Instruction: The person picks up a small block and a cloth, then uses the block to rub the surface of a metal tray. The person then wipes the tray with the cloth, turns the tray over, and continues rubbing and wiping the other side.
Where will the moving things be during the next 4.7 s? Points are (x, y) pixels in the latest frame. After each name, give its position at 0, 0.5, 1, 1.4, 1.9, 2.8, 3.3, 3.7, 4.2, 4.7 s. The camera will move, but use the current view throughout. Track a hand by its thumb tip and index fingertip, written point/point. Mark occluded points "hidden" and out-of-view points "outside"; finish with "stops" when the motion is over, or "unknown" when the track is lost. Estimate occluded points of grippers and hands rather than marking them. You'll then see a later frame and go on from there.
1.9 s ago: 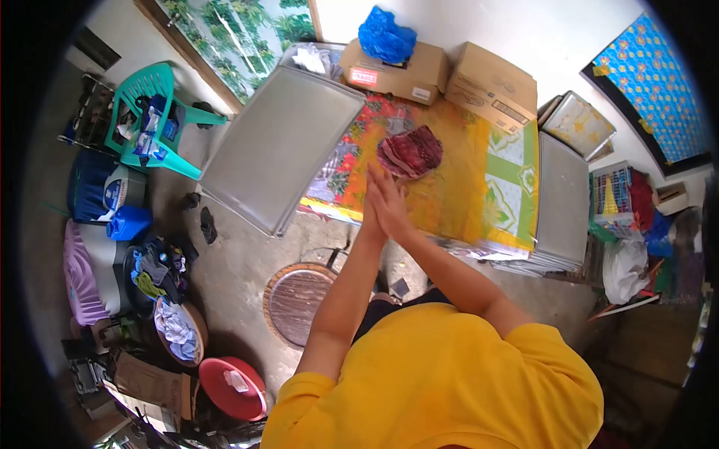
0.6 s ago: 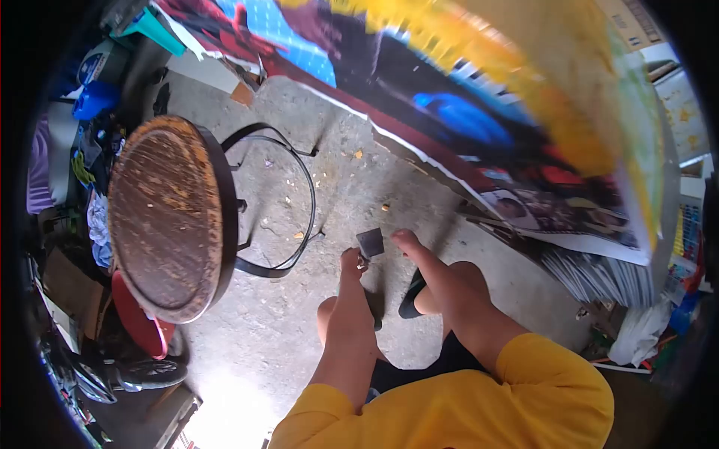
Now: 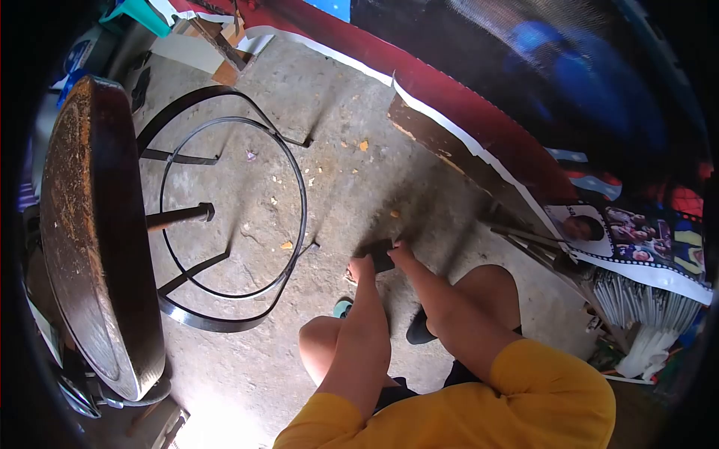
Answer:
small flat black block (scraper): (381, 256) (392, 277) hidden hidden hidden hidden hidden hidden hidden hidden
left hand: (370, 256)/(358, 259) (378, 269)/(360, 262) (564, 431)/(535, 413) unknown
right hand: (386, 250)/(394, 243) (392, 259)/(395, 257) (607, 401)/(594, 378) unknown

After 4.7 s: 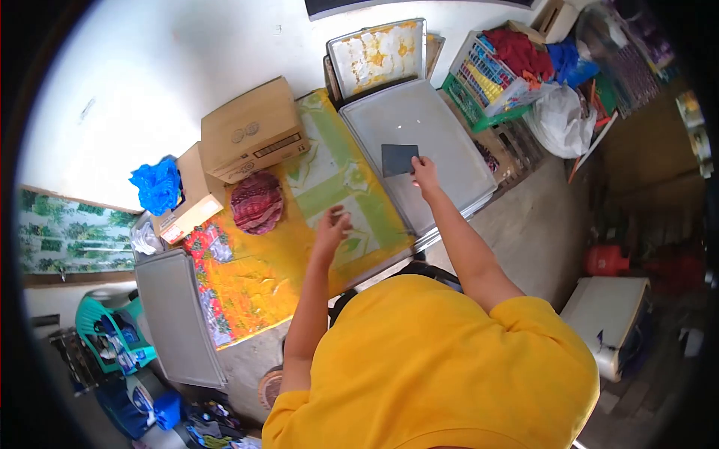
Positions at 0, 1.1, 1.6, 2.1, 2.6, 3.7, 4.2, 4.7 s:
small flat black block (scraper): (399, 159) (451, 135) (447, 146) (381, 270) (345, 263) (292, 213) (288, 208) (314, 181)
large rectangular metal tray: (418, 155) (425, 154) (412, 157) (324, 249) (294, 276) (298, 266) stops
left hand: (346, 215)/(340, 207) (411, 183)/(385, 188) (375, 187)/(363, 191) (263, 273)/(262, 273) (240, 280)/(236, 279) (274, 328)/(252, 338) stops
right hand: (411, 157)/(411, 161) (461, 123)/(461, 126) (458, 137)/(454, 141) (386, 253)/(385, 256) (340, 258)/(342, 241) (299, 220)/(294, 193) (292, 226)/(289, 203) (315, 193)/(314, 176)

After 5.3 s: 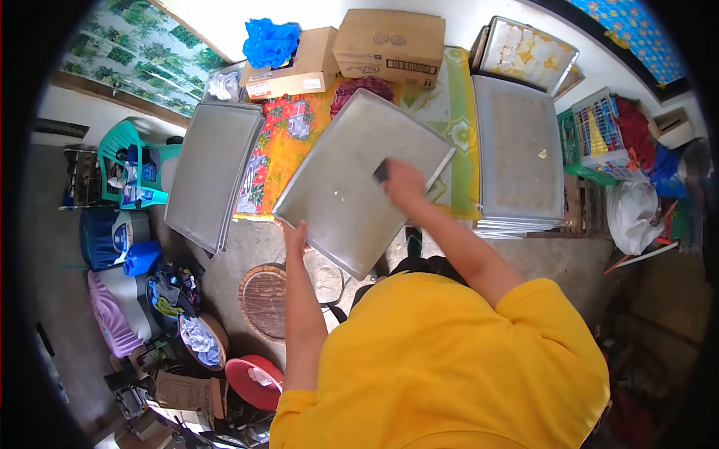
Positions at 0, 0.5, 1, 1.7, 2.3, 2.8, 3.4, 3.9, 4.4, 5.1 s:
small flat black block (scraper): (384, 172) (361, 194) (386, 172) (365, 144) (391, 87) (348, 111) (320, 165) (367, 123) (380, 133) (362, 118)
right hand: (394, 177)/(402, 156) (375, 197)/(381, 174) (385, 183)/(399, 163) (374, 148)/(381, 127) (379, 103)/(393, 88) (349, 124)/(356, 107) (327, 169)/(328, 151) (359, 144)/(365, 124) (376, 147)/(381, 133) (368, 127)/(377, 107)

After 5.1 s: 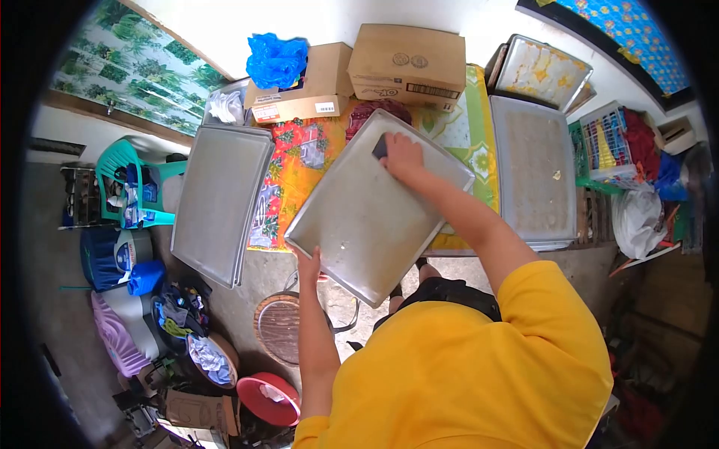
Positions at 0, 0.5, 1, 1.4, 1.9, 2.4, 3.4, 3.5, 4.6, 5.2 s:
small flat black block (scraper): (382, 147) (390, 107) (344, 161) (350, 154) (328, 179) (415, 170) (417, 206) (457, 173) (421, 216) (409, 203)
left hand: (318, 248)/(284, 244) (318, 249)/(283, 244) (318, 248)/(283, 245) (318, 249)/(283, 245) (317, 248)/(282, 244) (342, 285)/(332, 272) (346, 289)/(335, 274) (345, 288)/(333, 273) (342, 278)/(334, 265) (342, 277)/(337, 266)
right hand: (388, 156)/(398, 135) (389, 119)/(400, 98) (350, 172)/(355, 151) (353, 165)/(355, 148) (331, 194)/(333, 175) (411, 184)/(421, 164) (421, 214)/(431, 189) (446, 187)/(463, 167) (419, 220)/(442, 200) (407, 216)/(420, 195)

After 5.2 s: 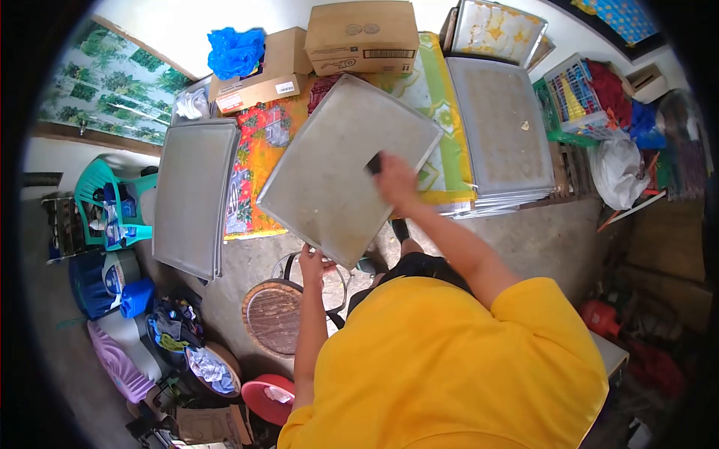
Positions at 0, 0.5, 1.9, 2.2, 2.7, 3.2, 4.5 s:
small flat black block (scraper): (376, 164) (389, 150) (374, 142) (325, 203) (309, 209) (302, 191) (264, 187)
left hand: (320, 249)/(314, 241) (320, 249)/(318, 244) (321, 249)/(318, 244) (322, 249)/(323, 244) (339, 261)/(332, 248) (340, 270)/(323, 248) (342, 266)/(320, 252)
right hand: (376, 177)/(385, 154) (385, 163)/(399, 139) (372, 162)/(379, 135) (336, 205)/(335, 177) (320, 211)/(318, 184) (310, 201)/(309, 173) (274, 198)/(261, 176)

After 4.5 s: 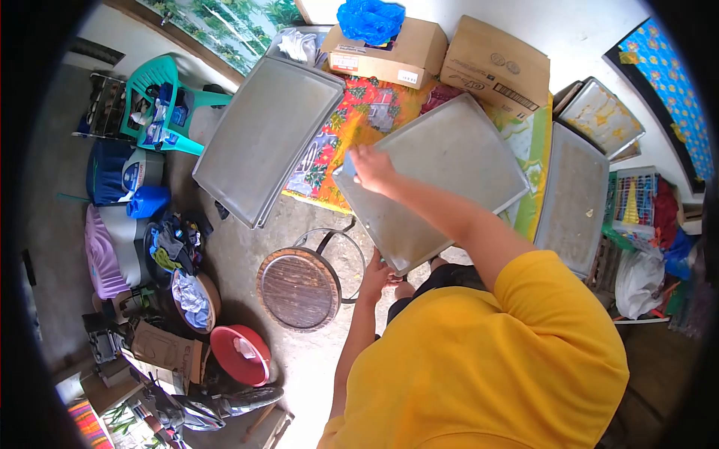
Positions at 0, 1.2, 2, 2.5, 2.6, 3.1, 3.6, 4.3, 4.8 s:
small flat black block (scraper): (352, 164) (396, 173) (432, 189) (413, 215) (385, 235) (424, 227) (488, 187) (528, 176) (508, 170)
left hand: (394, 270)/(375, 247) (391, 280)/(391, 260) (387, 282)/(387, 263) (382, 279)/(387, 264) (382, 278)/(387, 264) (378, 278)/(384, 264) (384, 278)/(389, 262) (379, 264)/(380, 251) (380, 259)/(370, 240)
right hand: (357, 178)/(354, 152) (389, 192)/(400, 169) (421, 206)/(438, 183) (412, 229)/(426, 206) (395, 242)/(405, 219) (415, 242)/(432, 219) (477, 196)/(502, 184) (518, 184)/(542, 171) (499, 182)/(521, 164)

